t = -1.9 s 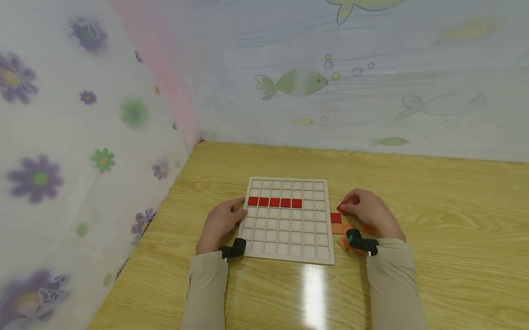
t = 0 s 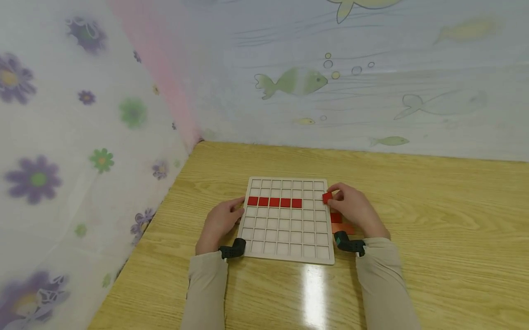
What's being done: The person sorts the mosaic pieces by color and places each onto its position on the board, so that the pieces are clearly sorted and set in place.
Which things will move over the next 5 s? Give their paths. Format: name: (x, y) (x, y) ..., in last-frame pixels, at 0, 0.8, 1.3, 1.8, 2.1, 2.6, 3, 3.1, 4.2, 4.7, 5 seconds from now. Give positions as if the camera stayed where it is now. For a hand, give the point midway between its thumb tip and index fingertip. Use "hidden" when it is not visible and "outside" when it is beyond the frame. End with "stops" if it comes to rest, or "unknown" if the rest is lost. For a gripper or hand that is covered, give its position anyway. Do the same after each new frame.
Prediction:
red square tile: (327, 197) (316, 201) (313, 202) (310, 203) stops
right hand: (325, 197) (314, 202) (311, 203) (308, 204) (308, 205) (308, 205) (308, 204) (308, 204) (322, 203) (329, 208) (330, 215)

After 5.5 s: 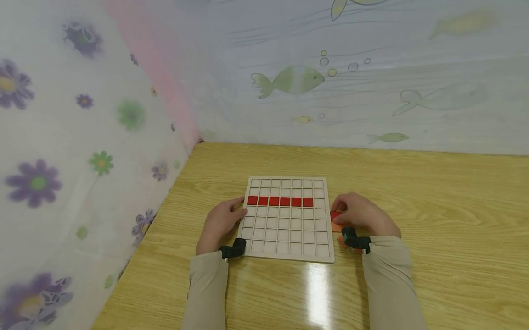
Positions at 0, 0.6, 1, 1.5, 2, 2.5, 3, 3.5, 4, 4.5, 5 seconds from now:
red square tile: (336, 214) (336, 214) (337, 208) (338, 204) (338, 204) (337, 202) (334, 198) (328, 199) (322, 201) stops
right hand: (332, 217) (332, 215) (331, 211) (335, 206) (335, 206) (334, 203) (331, 199) (327, 199) (320, 201) stops

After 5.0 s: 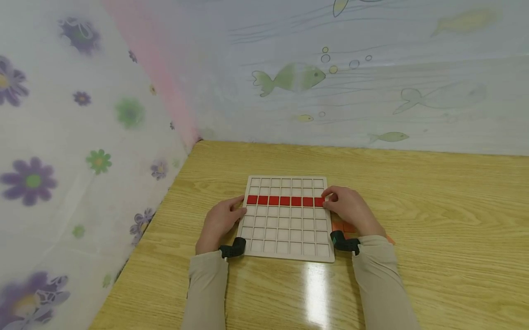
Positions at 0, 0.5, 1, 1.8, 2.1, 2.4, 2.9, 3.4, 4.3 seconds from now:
right hand: (320, 201) (318, 198) (327, 189) (347, 203) (359, 213) (368, 226) (378, 239) (380, 241) (379, 235)

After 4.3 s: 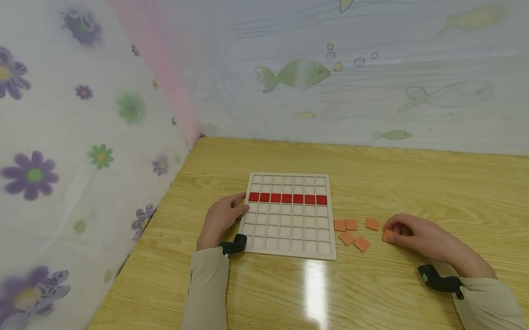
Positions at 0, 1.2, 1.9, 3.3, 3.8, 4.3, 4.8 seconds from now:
orange square tile: (388, 236) (370, 220) (342, 218) (287, 209) (271, 208) (262, 206) (257, 206)
right hand: (382, 233) (363, 218) (336, 219) (284, 209) (269, 209) (261, 206) (255, 205)

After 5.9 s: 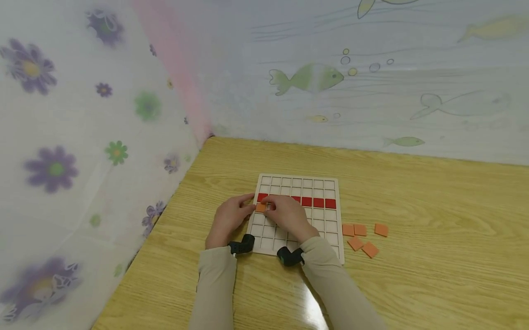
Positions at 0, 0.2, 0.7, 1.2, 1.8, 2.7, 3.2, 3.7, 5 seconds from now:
right hand: (260, 208) (260, 208) (260, 208) (265, 210) (273, 219) (285, 233) (298, 234) (330, 234) (376, 228)

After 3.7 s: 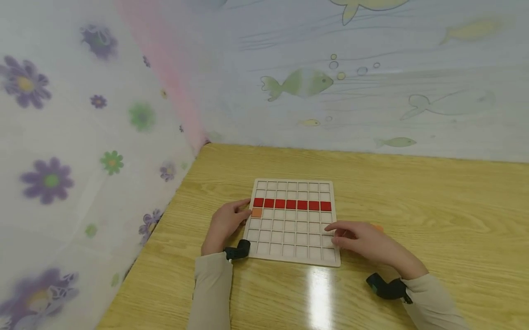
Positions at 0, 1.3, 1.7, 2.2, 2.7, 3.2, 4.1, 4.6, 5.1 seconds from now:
orange square tile: (378, 228) (376, 230) (375, 230) (372, 228) (372, 227) (369, 225) (345, 214) (330, 213) (313, 212)
right hand: (324, 235) (370, 229) (370, 229) (367, 228) (365, 227) (362, 225) (338, 215) (323, 214) (307, 213)

